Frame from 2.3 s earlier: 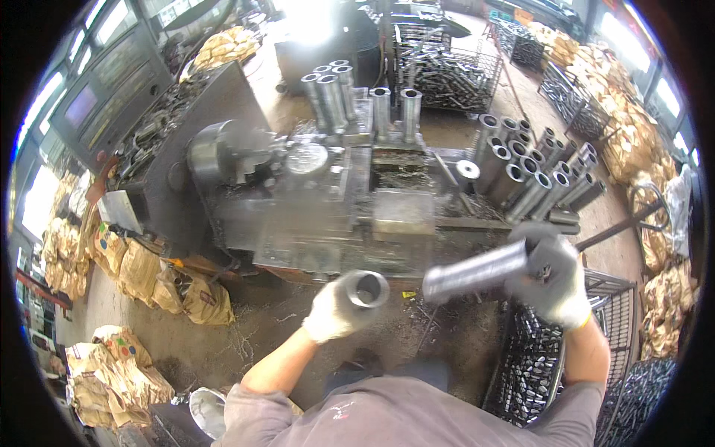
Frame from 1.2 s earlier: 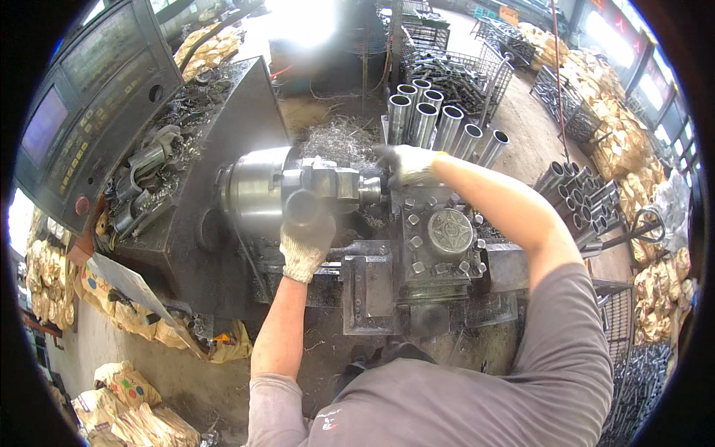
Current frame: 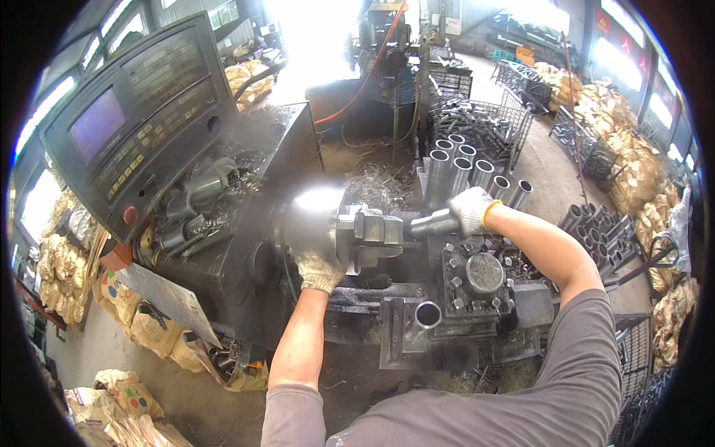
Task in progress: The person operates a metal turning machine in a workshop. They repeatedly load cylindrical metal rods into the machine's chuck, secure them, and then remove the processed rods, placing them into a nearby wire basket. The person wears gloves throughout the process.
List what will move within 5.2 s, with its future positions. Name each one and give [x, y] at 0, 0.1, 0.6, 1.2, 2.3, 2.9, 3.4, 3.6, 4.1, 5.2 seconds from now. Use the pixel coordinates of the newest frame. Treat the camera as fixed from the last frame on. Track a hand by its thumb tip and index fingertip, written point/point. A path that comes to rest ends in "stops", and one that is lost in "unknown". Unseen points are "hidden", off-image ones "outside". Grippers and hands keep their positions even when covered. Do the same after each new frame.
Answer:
steel tube: [422, 324] [422, 324] [422, 324] [420, 321] [383, 332] [404, 237] [398, 230] [400, 231] [408, 234] [408, 234]
steel tube: [436, 225] [449, 209] [389, 362] [480, 344] [482, 348] [482, 348] [482, 348] [482, 348] [482, 348] [475, 348]
split metal clamping sleeve: [445, 222] [460, 209] [395, 364] hidden [390, 340] [407, 239] hidden hidden hidden hidden
left hand: [344, 240]/[324, 211] [347, 240]/[324, 210] [391, 352]/[385, 344] [410, 343]/[394, 314] [347, 319]/[377, 304] [296, 372]/[299, 369] [232, 368]/[247, 376] [234, 367]/[242, 375] [218, 360]/[206, 355] [378, 439]/[371, 433]
right hand: [464, 232]/[459, 217] [479, 223]/[474, 204] [405, 393]/[416, 369] [455, 357]/[465, 337] [384, 368]/[395, 330] [425, 257]/[420, 238] [408, 251]/[415, 243] [405, 249]/[408, 237] [508, 241]/[508, 219] [473, 361]/[481, 330]

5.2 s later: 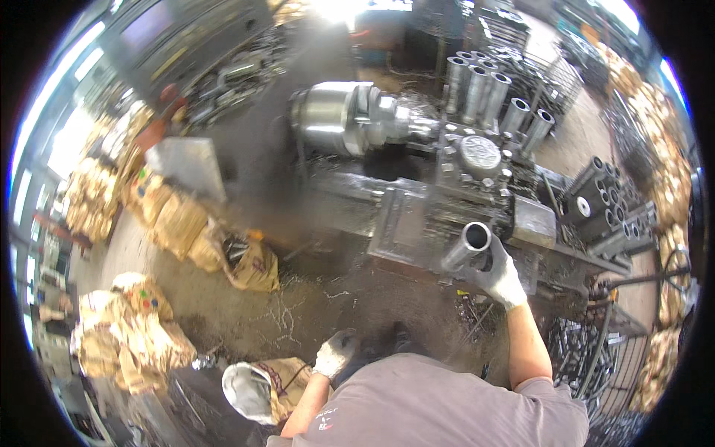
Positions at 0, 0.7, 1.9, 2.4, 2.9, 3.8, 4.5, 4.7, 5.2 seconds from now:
steel tube: [466, 247] outside outside stops
left hand: [355, 338]/[351, 333] outside outside outside unknown
right hand: [464, 269]/[480, 239] outside outside outside outside outside outside outside [271, 434]/[271, 431]

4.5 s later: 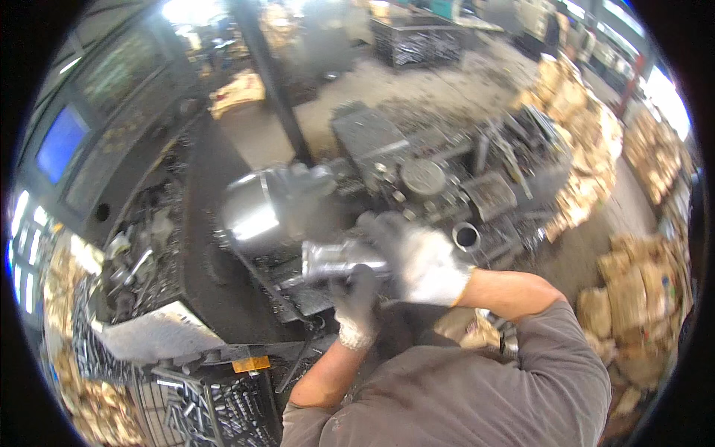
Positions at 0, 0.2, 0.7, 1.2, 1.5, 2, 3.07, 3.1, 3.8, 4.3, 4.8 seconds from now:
steel tube: [463, 242] [463, 242] [463, 242] [458, 248] [406, 314] [334, 304] [374, 154] [369, 159] [331, 178] [340, 177] [340, 177]
steel tube: [344, 260] [378, 297] [491, 324] hidden hidden hidden hidden hidden hidden hidden hidden
curved metal half sleeve: [357, 266] [382, 305] [349, 312] [387, 317] [380, 320] [325, 304] [381, 158] [377, 163] hidden hidden hidden
curved metal half sleeve: [360, 253] [391, 297] [393, 276] [393, 276] [385, 270] [373, 260] [378, 150] [373, 154] hidden hidden hidden
left hand: [365, 275]/[348, 247] [372, 286]/[373, 280] [330, 290]/[352, 285] [371, 291]/[392, 290] [364, 285]/[391, 282] [309, 275]/[319, 269] [297, 128]/[287, 132] [293, 134]/[283, 137] [248, 383]/[262, 383] [249, 385]/[246, 387] [182, 167]/[151, 145]
right hand: [383, 272]/[374, 222] [397, 317]/[399, 292] [501, 351]/[499, 345] [447, 272]/[457, 240] [405, 310]/[392, 283] [372, 272]/[377, 260] [404, 150]/[394, 143] [401, 156]/[389, 148] [351, 195]/[348, 186] [351, 176]/[339, 157] [405, 307]/[392, 290]

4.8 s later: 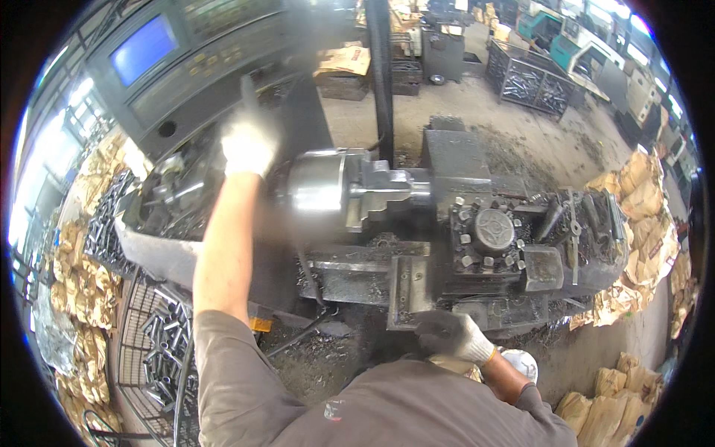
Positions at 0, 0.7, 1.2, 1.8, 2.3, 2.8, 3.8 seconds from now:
left hand: [263, 118]/[238, 85] outside outside outside outside outside unknown
right hand: [421, 339]/[417, 318] [355, 400]/[346, 391] outside unknown

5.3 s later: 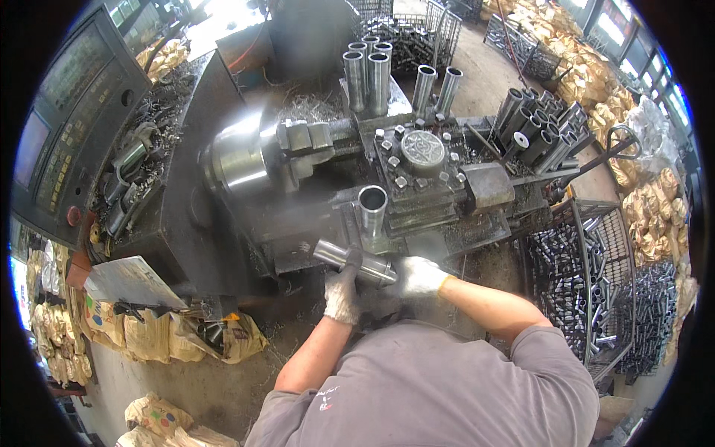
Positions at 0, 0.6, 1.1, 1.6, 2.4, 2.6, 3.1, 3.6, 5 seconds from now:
steel tube: [354, 263] [440, 229] [440, 228] [440, 228] [440, 228] [440, 228] [440, 228] [440, 228] [409, 274]
steel tube: [372, 215] [364, 212] [317, 243] [337, 229] [338, 148] [342, 144] [332, 134] [341, 134] [341, 134]
split metal clamping sleeve: [364, 267] [375, 257] [357, 241] [336, 224] [341, 144] [339, 142] hidden hidden hidden
left hand: [354, 253]/[354, 255] [374, 236]/[340, 207] [277, 231]/[306, 222] [282, 226]/[307, 201] [285, 215]/[275, 196] [244, 312]/[258, 307] [221, 331]/[225, 335] [216, 330]/[219, 329] [374, 398]/[366, 396]
right hand: [378, 291]/[383, 261] [420, 252]/[424, 230] [379, 271]/[373, 261] [328, 260]/[342, 236] [357, 156]/[351, 143] [366, 157]/[370, 144] [336, 153]/[343, 146] [386, 111]/[382, 79] [402, 276]/[400, 260]

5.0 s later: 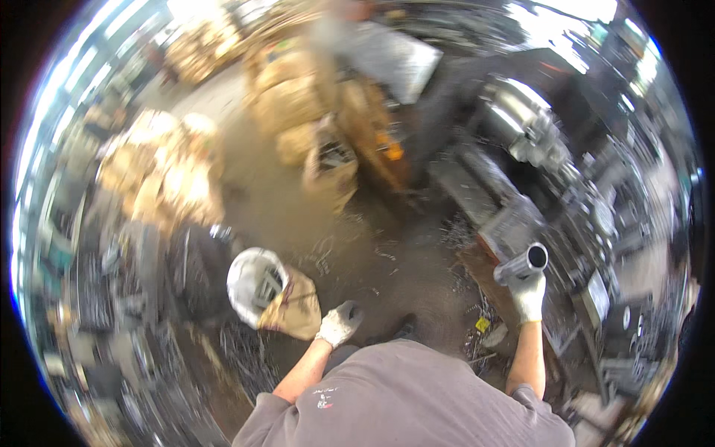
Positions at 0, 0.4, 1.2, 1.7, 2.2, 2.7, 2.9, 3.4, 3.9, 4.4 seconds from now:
steel tube: [522, 264] [254, 347] [161, 403] stops
steel tube: hidden hidden [161, 444] [161, 444] [167, 442] [128, 409] [93, 399] [199, 438] [239, 322] hidden
curved metal half sleeve: hidden hidden hidden hidden hidden [134, 403] [101, 395] [207, 437] outside [215, 439]
curved metal half sleeve: hidden hidden hidden hidden hidden [131, 399] [98, 388] [202, 429] [209, 427] hidden
left hand: [360, 314]/[355, 307] [280, 388]/[278, 386] outside outside outside outside outside [191, 436]/[196, 433] outside outside/[209, 429]
right hand: [501, 272]/[511, 265] [283, 344]/[279, 326] [188, 392]/[180, 386] [131, 399]/[127, 401] [173, 428]/[171, 438] [138, 401]/[129, 397] [110, 400]/[96, 385] [209, 438]/[215, 431] [254, 321]/[257, 311] [187, 402]/[177, 393]

